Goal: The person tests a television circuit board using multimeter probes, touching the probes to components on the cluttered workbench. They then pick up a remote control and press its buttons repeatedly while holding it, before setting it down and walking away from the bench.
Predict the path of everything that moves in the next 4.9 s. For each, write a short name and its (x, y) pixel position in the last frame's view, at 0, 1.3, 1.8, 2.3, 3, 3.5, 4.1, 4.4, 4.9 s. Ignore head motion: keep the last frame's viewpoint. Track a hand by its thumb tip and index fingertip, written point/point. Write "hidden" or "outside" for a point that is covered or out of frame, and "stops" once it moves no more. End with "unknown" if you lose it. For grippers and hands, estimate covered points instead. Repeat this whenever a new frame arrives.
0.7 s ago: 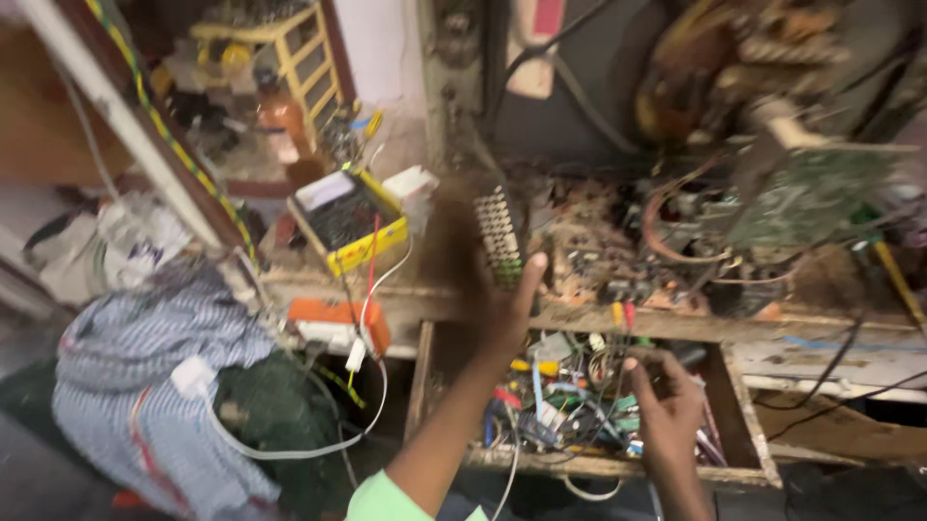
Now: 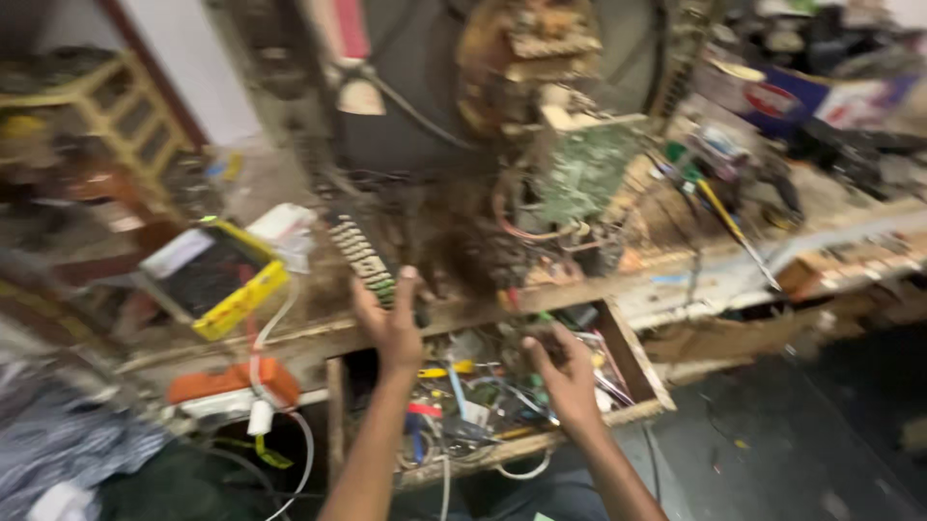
black remote control with white and green buttons: (365, 263) (354, 252) hidden hidden (363, 387) (434, 379) (407, 394) stops
right hand: (527, 342)/(525, 339) (529, 341)/(563, 292) (516, 337)/(556, 293) (513, 336)/(537, 300) (535, 337)/(562, 288) (533, 339)/(551, 296) (531, 333)/(544, 299) stops

